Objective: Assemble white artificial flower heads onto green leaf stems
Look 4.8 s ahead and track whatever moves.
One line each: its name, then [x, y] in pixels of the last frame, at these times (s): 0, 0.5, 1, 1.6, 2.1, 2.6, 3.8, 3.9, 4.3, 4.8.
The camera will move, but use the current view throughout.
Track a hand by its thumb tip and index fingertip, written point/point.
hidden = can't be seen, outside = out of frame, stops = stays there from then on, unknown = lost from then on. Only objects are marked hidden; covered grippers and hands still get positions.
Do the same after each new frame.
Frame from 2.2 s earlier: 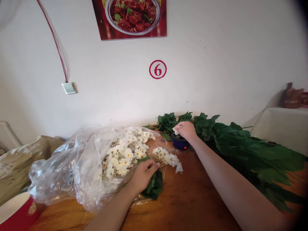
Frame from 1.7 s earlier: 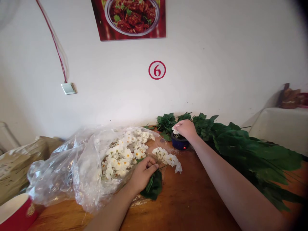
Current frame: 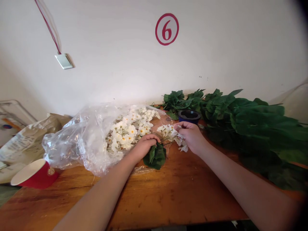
green leaf stem with white blossoms: [158, 150] [158, 150] [158, 150] [159, 150] [160, 152] [159, 153] [160, 151] [161, 152] [163, 154] [163, 156]
white artificial flower sprig: [171, 129] [171, 129] [170, 129] [169, 130] [170, 132] [169, 133] [173, 135] [173, 135] [173, 136] hidden
left hand: [156, 144]/[160, 143] [156, 144]/[160, 143] [155, 144]/[160, 143] [160, 144]/[161, 143] [165, 144]/[163, 144] [165, 146]/[163, 146] [156, 146]/[160, 135] [158, 148]/[160, 135] [165, 153]/[163, 139] [166, 154]/[164, 138]
right hand: [173, 126]/[175, 127] [173, 127]/[174, 128] [173, 127]/[174, 128] [169, 133]/[170, 128] [169, 143]/[166, 134] [169, 141]/[169, 142] [180, 141]/[179, 142] [181, 141]/[180, 142] [173, 144]/[166, 136] [163, 147]/[166, 148]

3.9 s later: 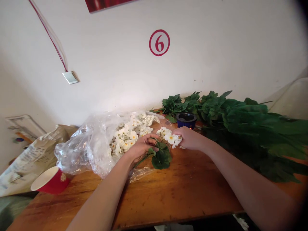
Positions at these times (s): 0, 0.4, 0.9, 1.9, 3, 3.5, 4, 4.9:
green leaf stem with white blossoms: [161, 154] [164, 156] [163, 158] [164, 161] [164, 161] [162, 165] [162, 164] [162, 159]
white artificial flower sprig: hidden hidden hidden hidden hidden hidden [126, 138] [159, 137]
left hand: [158, 151]/[159, 138] [165, 155]/[163, 141] [166, 155]/[163, 141] [162, 154]/[165, 145] [162, 151]/[158, 154] [163, 156]/[161, 156] [162, 153]/[164, 147] [162, 147]/[163, 150]
right hand: [178, 143]/[178, 144] [171, 146]/[164, 139] [163, 149]/[166, 150] [164, 149]/[164, 149] [166, 147]/[166, 150] [150, 143]/[149, 143] [125, 137]/[130, 138] [160, 145]/[157, 140]

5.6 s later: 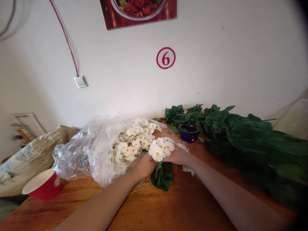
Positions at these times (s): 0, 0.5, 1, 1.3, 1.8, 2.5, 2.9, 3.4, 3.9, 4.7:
white artificial flower sprig: [160, 149] [159, 151] [157, 149] [160, 145] [161, 155] [159, 157] [157, 155] [162, 147] [189, 125] [188, 126]
left hand: [162, 157]/[168, 150] [161, 158]/[167, 154] [165, 158]/[165, 161] [166, 158]/[161, 163] [166, 159]/[166, 160] [163, 158]/[165, 161] [163, 158]/[165, 163] [166, 159]/[164, 160] [166, 163]/[165, 161] [166, 162]/[165, 161]
right hand: [158, 162]/[154, 144] [161, 159]/[152, 145] [162, 149]/[159, 150] [163, 147]/[163, 147] [160, 150]/[159, 150] [160, 155]/[155, 155] [159, 155]/[154, 160] [163, 144]/[162, 146] [190, 120]/[191, 120] [192, 125]/[189, 126]

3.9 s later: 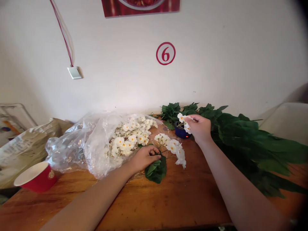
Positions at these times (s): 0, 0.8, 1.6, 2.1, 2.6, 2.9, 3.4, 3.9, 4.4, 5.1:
white artificial flower sprig: [184, 123] [182, 123] [189, 121] [186, 124] [182, 127] [163, 138] stops
left hand: [161, 157]/[159, 155] [160, 156]/[159, 155] [160, 156]/[159, 156] [160, 156]/[158, 157] [158, 156]/[154, 157] [156, 154]/[154, 155] stops
right hand: [185, 118]/[186, 117] [187, 123]/[184, 124] [191, 118]/[192, 117] [189, 121]/[189, 120] [180, 122]/[181, 121] [163, 135]/[164, 134] [161, 136]/[161, 135] [161, 136]/[161, 135] [160, 137]/[161, 137] [159, 149]/[161, 146]

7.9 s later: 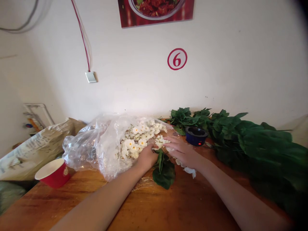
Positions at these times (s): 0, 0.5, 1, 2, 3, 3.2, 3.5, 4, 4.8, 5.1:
green leaf stem with white blossoms: [166, 167] [165, 167] [165, 169] [164, 171] [165, 170] [165, 171] [165, 175] stops
white artificial flower sprig: hidden [158, 140] [157, 144] [156, 143] [161, 144] [160, 145] [157, 149] [159, 148] [158, 150] [158, 151]
left hand: [161, 155]/[158, 149] [161, 156]/[159, 152] [162, 156]/[161, 156] [161, 154]/[162, 156] [162, 149]/[161, 158] [161, 153]/[161, 154] [164, 154]/[166, 150] [164, 157]/[165, 159] [165, 156]/[167, 156] [163, 155]/[167, 151]
right hand: [170, 152]/[163, 147] [168, 144]/[165, 136] [166, 151]/[161, 148] [166, 152]/[157, 151] [162, 150]/[164, 152] [161, 153]/[162, 144] [159, 162]/[159, 139] [163, 154]/[164, 144] [160, 161]/[161, 142] [159, 157]/[162, 143]

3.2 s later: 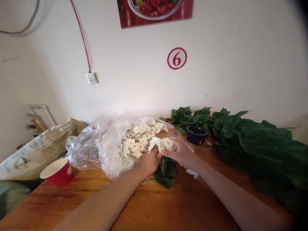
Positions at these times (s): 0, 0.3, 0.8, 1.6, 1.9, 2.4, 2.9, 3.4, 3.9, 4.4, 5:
white artificial flower sprig: [161, 144] [158, 148] [160, 147] [159, 150] [159, 150] [156, 150] [162, 144] [200, 123] [197, 125] [201, 123] [201, 123]
left hand: [162, 152]/[162, 153] [165, 153]/[167, 149] [165, 156]/[166, 158] [166, 155]/[168, 155] [164, 154]/[168, 150] [165, 154]/[166, 152] [167, 154]/[165, 159] [169, 153]/[163, 161] stops
right hand: [162, 152]/[163, 143] [160, 161]/[160, 138] [164, 153]/[164, 143] [161, 159]/[162, 141] [160, 156]/[162, 142] [164, 153]/[157, 147] [169, 145]/[166, 148] [205, 123]/[204, 124] [203, 126]/[201, 127] [206, 124]/[204, 124] [206, 124]/[203, 124]

